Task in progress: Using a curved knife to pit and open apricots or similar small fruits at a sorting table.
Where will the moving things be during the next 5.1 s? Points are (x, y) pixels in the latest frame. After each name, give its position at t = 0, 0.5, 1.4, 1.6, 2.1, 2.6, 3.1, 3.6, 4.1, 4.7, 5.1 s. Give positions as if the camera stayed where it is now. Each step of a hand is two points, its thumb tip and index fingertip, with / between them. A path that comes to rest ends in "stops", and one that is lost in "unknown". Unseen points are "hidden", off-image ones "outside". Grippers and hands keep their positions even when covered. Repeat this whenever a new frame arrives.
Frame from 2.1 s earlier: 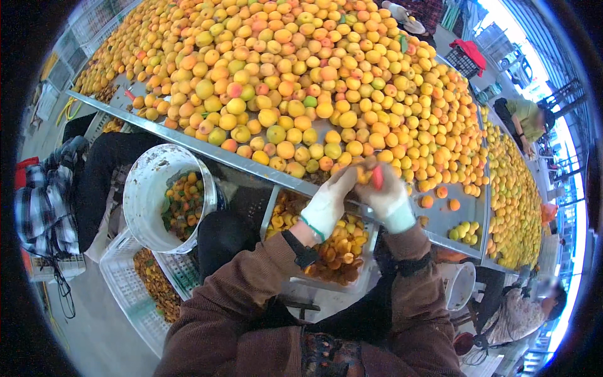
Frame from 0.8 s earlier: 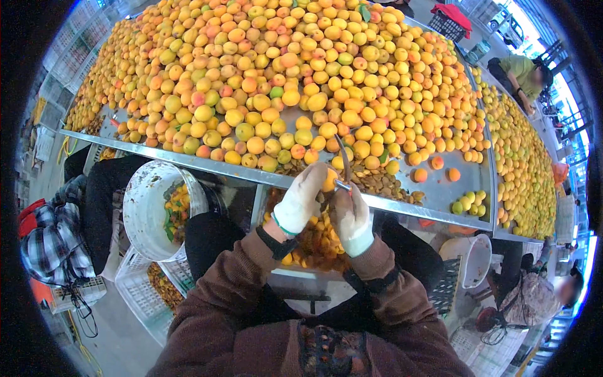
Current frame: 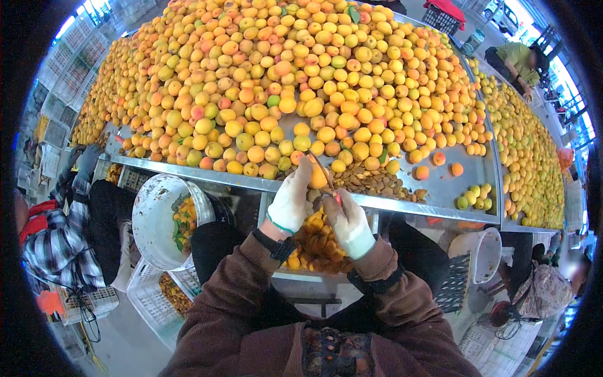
curved knife with red handle: (331, 187) (328, 192) (320, 189) (320, 190) (326, 186) (319, 187) (313, 192) (333, 192) (366, 168) (334, 186) (325, 182)
yellow-orange apricot: (318, 176) (322, 182) (312, 171) (311, 172) (314, 166) (310, 168) (304, 174) (329, 203) (334, 189) (318, 200) hidden
left hand: (306, 161)/(331, 178) (321, 178)/(332, 175) (309, 172)/(325, 173) (301, 167)/(325, 172) (323, 174)/(323, 158) (309, 182)/(312, 168) (315, 190)/(319, 165) (327, 207)/(337, 189) (320, 199)/(333, 185) (319, 185)/(335, 168) (322, 185)/(335, 168)
right hand: (331, 204)/(334, 204) (326, 211)/(329, 210) (320, 207)/(330, 194) (322, 207)/(330, 195) (326, 201)/(330, 198) (323, 202)/(328, 192) (322, 207)/(332, 198) (324, 208)/(336, 185) (355, 184)/(351, 172) (323, 202)/(331, 187) (325, 206)/(333, 189)

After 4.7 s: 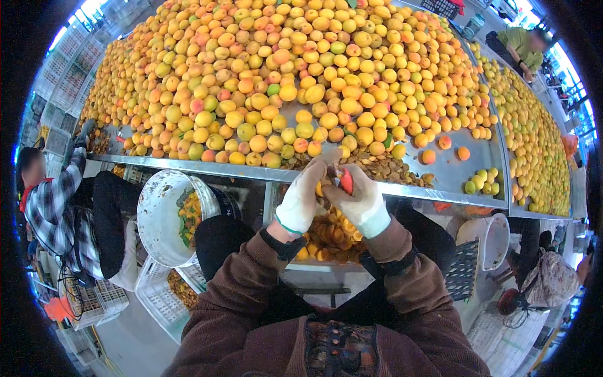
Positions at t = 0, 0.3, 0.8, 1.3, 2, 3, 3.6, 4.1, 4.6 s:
curved knife with red handle: (338, 173) (329, 170) (334, 172) (363, 129) (355, 151) (354, 175) (348, 175) (340, 176) (329, 183)
yellow apricot: (365, 136) (365, 136) (365, 136) (353, 147) (334, 165) (334, 175) (325, 174) (309, 155) (318, 162)
left hand: (323, 172)/(339, 155) (325, 172)/(339, 155) (323, 173)/(329, 159) (351, 212)/(359, 203) (337, 175)/(346, 157) (330, 187)/(342, 170) (329, 175)/(330, 164) (295, 151)/(315, 143) (299, 159)/(327, 157)
right hand: (328, 190)/(336, 174) (330, 194)/(337, 176) (330, 188)/(342, 174) (373, 143)/(380, 133) (340, 183)/(350, 163) (352, 192)/(346, 185) (339, 193)/(334, 187) (337, 192)/(340, 196) (326, 200)/(327, 192)

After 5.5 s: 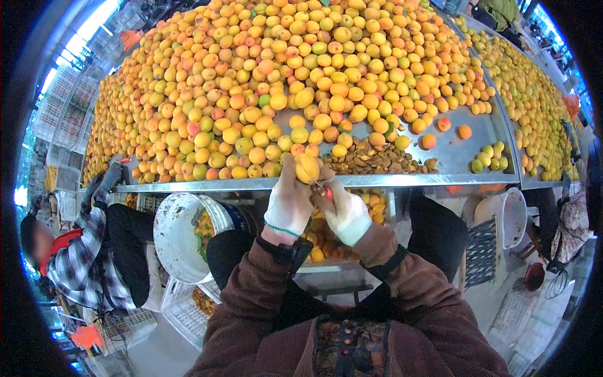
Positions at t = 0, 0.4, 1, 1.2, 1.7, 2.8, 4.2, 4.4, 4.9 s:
curved knife with red handle: (320, 188) (336, 184) (325, 182) (321, 185) (328, 185) (317, 177) (371, 161) (355, 166) (408, 153)
yellow apricot: (306, 169) (316, 160) (311, 161) (309, 168) (295, 168) hidden (343, 200) (341, 208) (344, 198)
left hand: (308, 171)/(313, 159) (324, 170)/(316, 146) (309, 165)/(323, 157) (292, 164)/(325, 164) (295, 171)/(307, 158) (335, 222)/(330, 185) (324, 181)/(348, 184) (333, 186)/(349, 180) (335, 185)/(350, 178)
right hand: (324, 202)/(329, 187) (332, 200)/(333, 182) (326, 197)/(330, 181) (323, 200)/(331, 187) (330, 193)/(341, 189) (322, 193)/(335, 188) (356, 169)/(356, 172) (347, 176)/(356, 178) (399, 149)/(390, 170)

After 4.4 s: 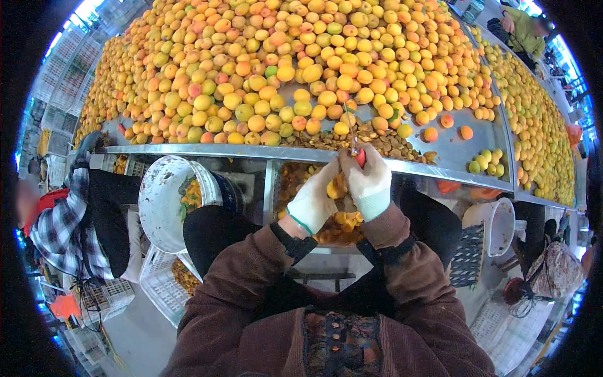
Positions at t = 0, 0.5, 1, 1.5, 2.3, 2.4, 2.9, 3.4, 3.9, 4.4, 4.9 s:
curved knife with red handle: (355, 146) (412, 138) (417, 160) (413, 137) (383, 158) (343, 179) (345, 181) (360, 114) (382, 104) (377, 143) (376, 149)
yellow apricot: (336, 187) (340, 178) (356, 186) (351, 187) (350, 186) hidden hidden hidden hidden hidden hidden
small orange apricot: (348, 119) (348, 119) (348, 119) (348, 119) (348, 119) (348, 119) (348, 119) (355, 122) (361, 125) (343, 149) (352, 159)
left hand: (330, 163)/(347, 160) (333, 162)/(348, 158) (354, 186)/(360, 170) (354, 192)/(358, 178) (354, 171)/(362, 169) (342, 170)/(354, 168) (344, 178)/(348, 165) (364, 187)/(363, 183) (354, 158)/(354, 143) (353, 163)/(343, 144) (352, 161)/(358, 150)
right hand: (347, 155)/(355, 159) (403, 133)/(392, 153) (396, 138)/(395, 157) (408, 125)/(401, 154) (365, 159)/(365, 156) (341, 189)/(345, 171) (349, 188)/(360, 171) (357, 123)/(371, 121) (373, 114)/(366, 125) (370, 153)/(366, 155) (369, 159)/(365, 158)

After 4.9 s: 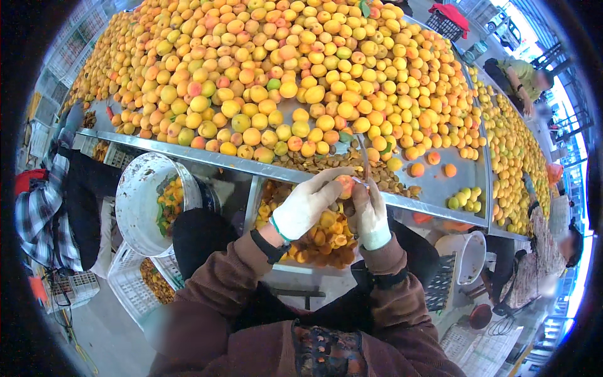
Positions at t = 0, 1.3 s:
curved knife with red handle: (367, 178) (342, 181)
small orange apricot: (344, 187) (324, 180)
left hand: (344, 189)/(350, 177) (327, 181)/(329, 173)
right hand: (359, 188)/(354, 185) (338, 191)/(342, 191)

